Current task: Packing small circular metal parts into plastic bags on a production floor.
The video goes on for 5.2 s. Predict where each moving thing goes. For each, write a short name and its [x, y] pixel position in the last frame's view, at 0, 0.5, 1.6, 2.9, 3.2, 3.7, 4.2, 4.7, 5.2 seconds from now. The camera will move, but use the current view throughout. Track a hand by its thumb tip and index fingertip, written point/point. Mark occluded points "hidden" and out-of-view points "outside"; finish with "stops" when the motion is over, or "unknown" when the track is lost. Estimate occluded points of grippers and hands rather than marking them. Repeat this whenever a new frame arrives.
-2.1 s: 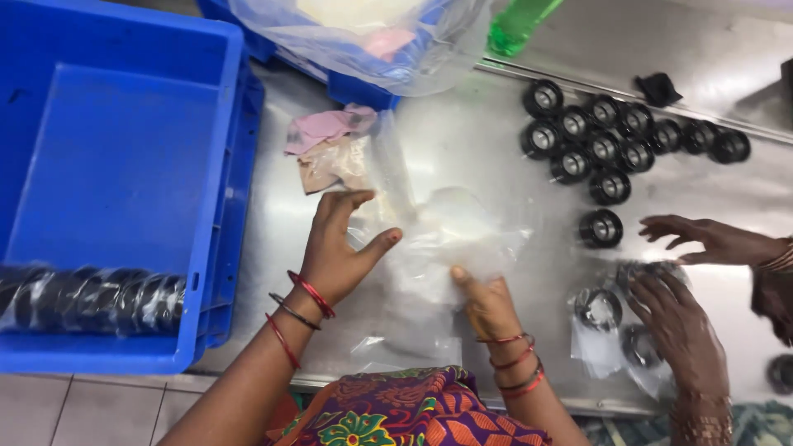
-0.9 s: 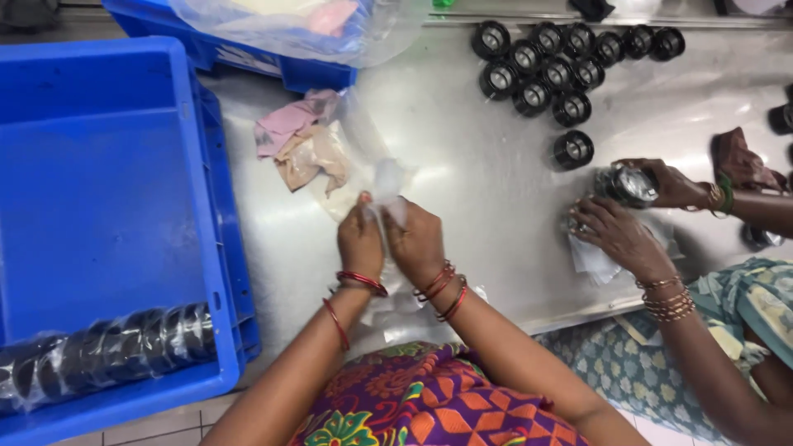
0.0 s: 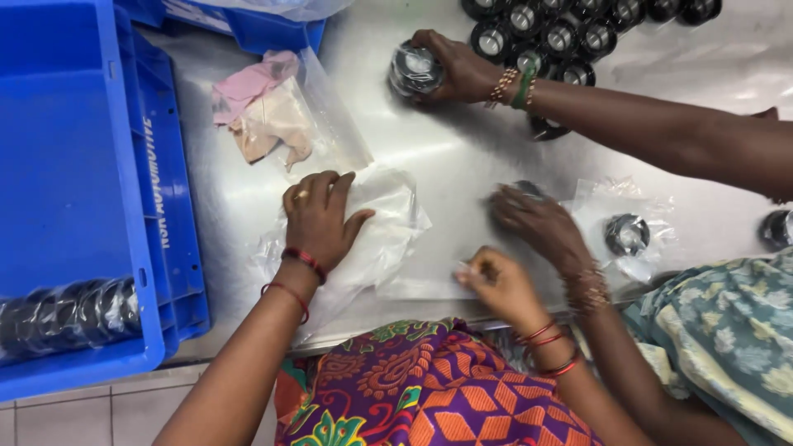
bunch of clear plastic bags: [347, 242] [303, 262] [334, 253] [332, 249] [348, 240] [369, 240] stops
left hand: [370, 208]/[350, 181] [361, 222]/[370, 208] [334, 229]/[334, 208] [298, 259]/[272, 221] [324, 225]/[321, 218] [387, 199]/[386, 191] [407, 205]/[401, 189] [407, 209]/[399, 189] [393, 195]/[388, 185]
right hand: [461, 278]/[471, 278] [454, 218]/[463, 208] [420, 194]/[417, 199] [414, 207]/[414, 202] [420, 255]/[402, 211] [424, 274]/[391, 245] [412, 196]/[408, 204] [408, 199]/[407, 206] [412, 198]/[413, 207]

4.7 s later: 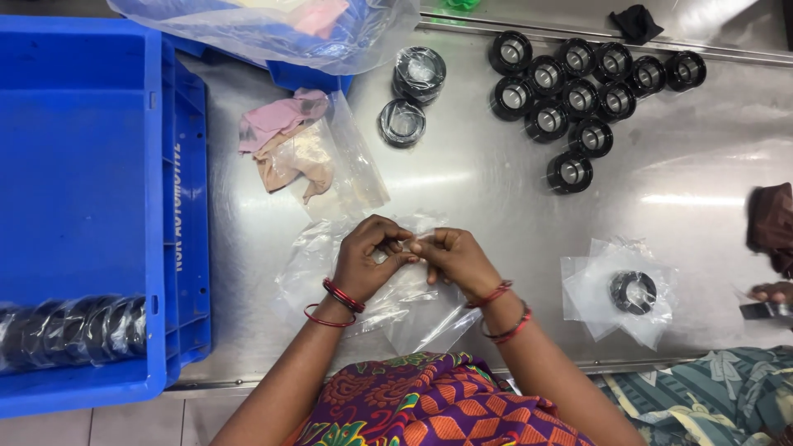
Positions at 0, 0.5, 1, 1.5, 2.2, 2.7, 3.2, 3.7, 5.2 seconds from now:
left hand: [414, 256]/[408, 236] [401, 241]/[398, 231] [317, 227]/[312, 223] [334, 255]/[327, 248] [325, 252]/[319, 256] [336, 272]/[325, 259] [352, 269]/[360, 252] [384, 287]/[370, 237] [405, 206]/[408, 234]
right hand: [416, 245]/[414, 250] [420, 242]/[420, 250] [431, 240]/[433, 248] [435, 241]/[433, 245] [443, 243]/[439, 241] [448, 257]/[450, 257] [431, 261]/[439, 266] [407, 286]/[430, 268] [413, 235]/[419, 249]

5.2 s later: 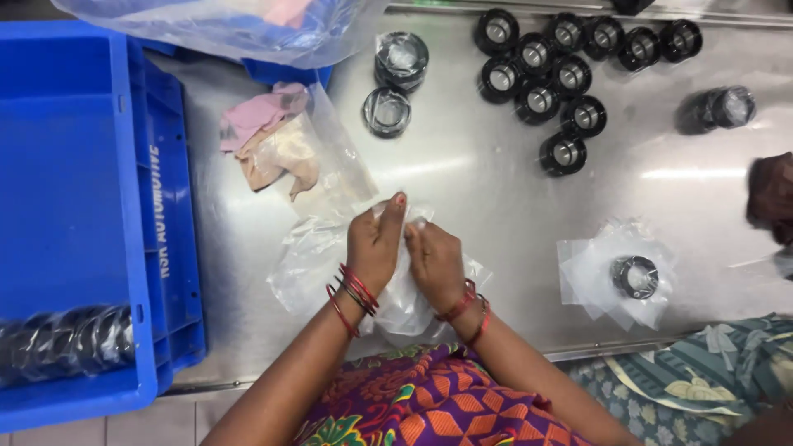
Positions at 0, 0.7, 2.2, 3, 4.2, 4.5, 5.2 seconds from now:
bunch of clear plastic bags: [365, 270] [356, 267] [364, 275] [373, 281] [375, 287] [375, 287] [374, 277]
black metal ring: [563, 154] [563, 154] [563, 154] [492, 186] [407, 224] [420, 212] [442, 180]
small clear plastic bag: hidden hidden [413, 260] [418, 254] [422, 228] [424, 218] [441, 180]
left hand: [399, 201]/[404, 228] [428, 249]/[430, 244] [419, 253]/[418, 239] [414, 247]/[412, 243] [424, 224]/[423, 214] [400, 246]/[402, 239] [346, 265]/[331, 256]
right hand: [409, 230]/[416, 243] [425, 268]/[450, 231] [423, 244]/[430, 250] [504, 181]/[548, 130] [404, 267]/[402, 199] [424, 220]/[428, 213] [419, 205]/[451, 178]

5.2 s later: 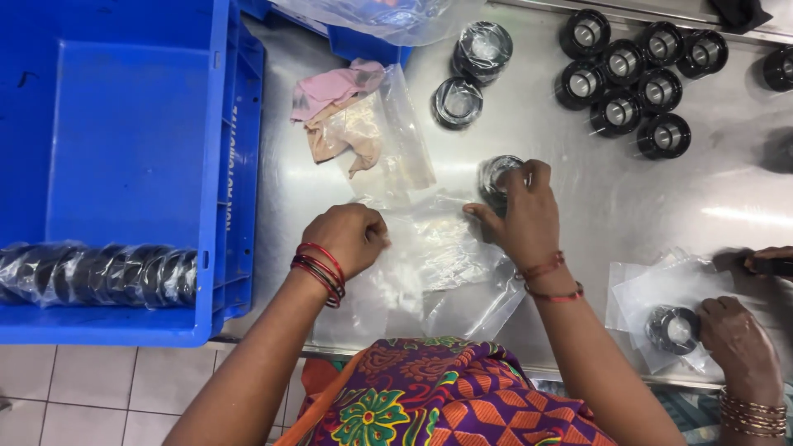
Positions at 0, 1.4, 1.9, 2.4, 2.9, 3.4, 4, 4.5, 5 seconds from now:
bunch of clear plastic bags: [415, 266] [423, 263] [422, 261] [414, 261] [421, 250] [419, 262] [421, 261] [406, 261] [407, 266]
black metal ring: [502, 181] [522, 166] stops
small clear plastic bag: [502, 181] [522, 166] stops
small clear plastic bag: hidden hidden hidden [461, 230] [462, 226] [461, 229] [461, 242] [456, 247] [463, 252]
left hand: [391, 250]/[377, 238] [415, 232]/[414, 225] [434, 237]/[412, 176] [471, 186]/[451, 206] [460, 179]/[466, 195] [474, 206]/[473, 192] [464, 222]/[454, 219] [453, 224]/[457, 215] [464, 226]/[457, 218]
right hand: [473, 202]/[511, 180] [481, 220]/[477, 229] [477, 236]/[472, 241] [485, 200]/[475, 216] [495, 189]/[501, 216] [488, 217]/[491, 218] [485, 228]/[500, 225] [466, 246]/[483, 235] [526, 143]/[546, 117]

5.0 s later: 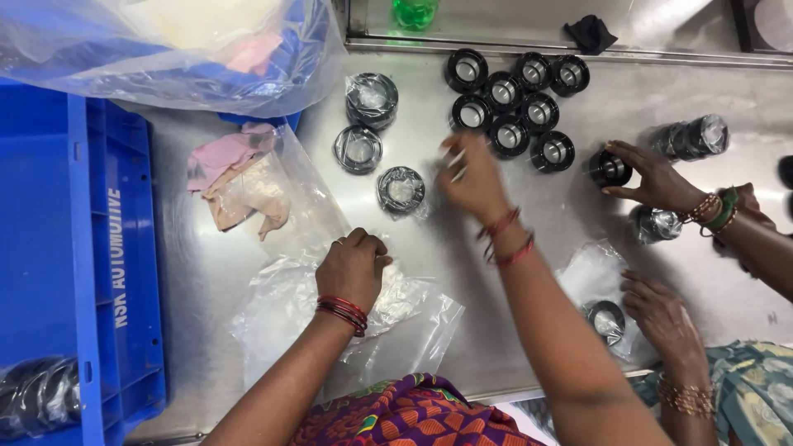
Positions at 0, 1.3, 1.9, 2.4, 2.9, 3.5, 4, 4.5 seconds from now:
bunch of clear plastic bags: [341, 310] [348, 316] [348, 316] [350, 304] [351, 307] [348, 302] [358, 295] [357, 293]
black metal ring: [471, 114] [400, 278] [406, 282] [465, 215] [447, 207] stops
small clear plastic bag: [390, 287] [385, 296] [406, 288] [465, 215] [447, 207] stops
small clear plastic bag: hidden hidden hidden hidden [393, 294] [381, 287] [369, 268] [378, 273]
left hand: [389, 260]/[380, 253] [375, 284]/[372, 281] [389, 302]/[395, 293] [384, 271]/[382, 264] [400, 281]/[396, 265] [390, 275]/[380, 235] [337, 233]/[323, 237] [353, 278]/[334, 242]
right hand: [435, 170]/[447, 144] [393, 328]/[382, 254] [423, 290]/[406, 277] [437, 231]/[469, 215] [409, 275]/[404, 277] [408, 277]/[413, 274] [420, 259]/[401, 253] [418, 248]/[421, 263]

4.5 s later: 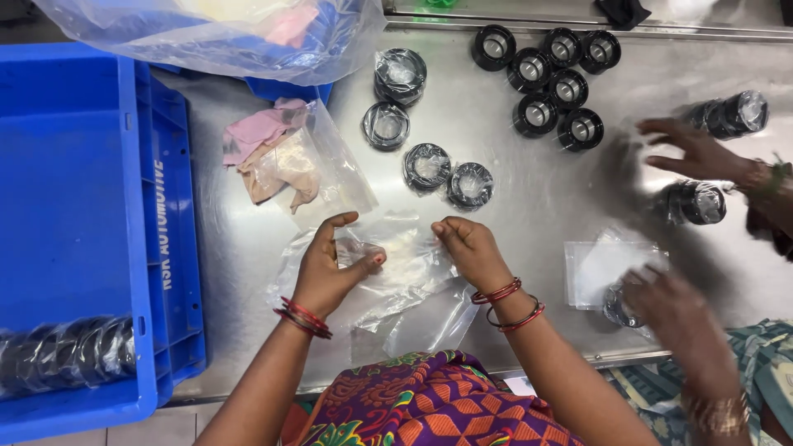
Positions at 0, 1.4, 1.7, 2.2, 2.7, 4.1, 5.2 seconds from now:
bunch of clear plastic bags: [378, 273] [365, 290] [364, 284] [363, 285] [367, 283] [372, 288] [372, 288]
black metal ring: [535, 115] [535, 115] [535, 115] [497, 98] [521, 206] [415, 221] [421, 224]
small clear plastic bag: [399, 251] [427, 264] [424, 267] [431, 267] [428, 262] [405, 228] [423, 237]
left hand: [376, 254]/[357, 219] [438, 253]/[437, 246] [437, 239]/[435, 240] [445, 246]/[442, 243] [444, 243]/[441, 236] [393, 211]/[392, 211] [402, 251]/[399, 241]
right hand: [439, 228]/[442, 244] [520, 150]/[558, 128] [511, 140]/[555, 108] [464, 117]/[510, 72] [519, 217]/[529, 168] [409, 250]/[407, 202] [423, 229]/[418, 220]

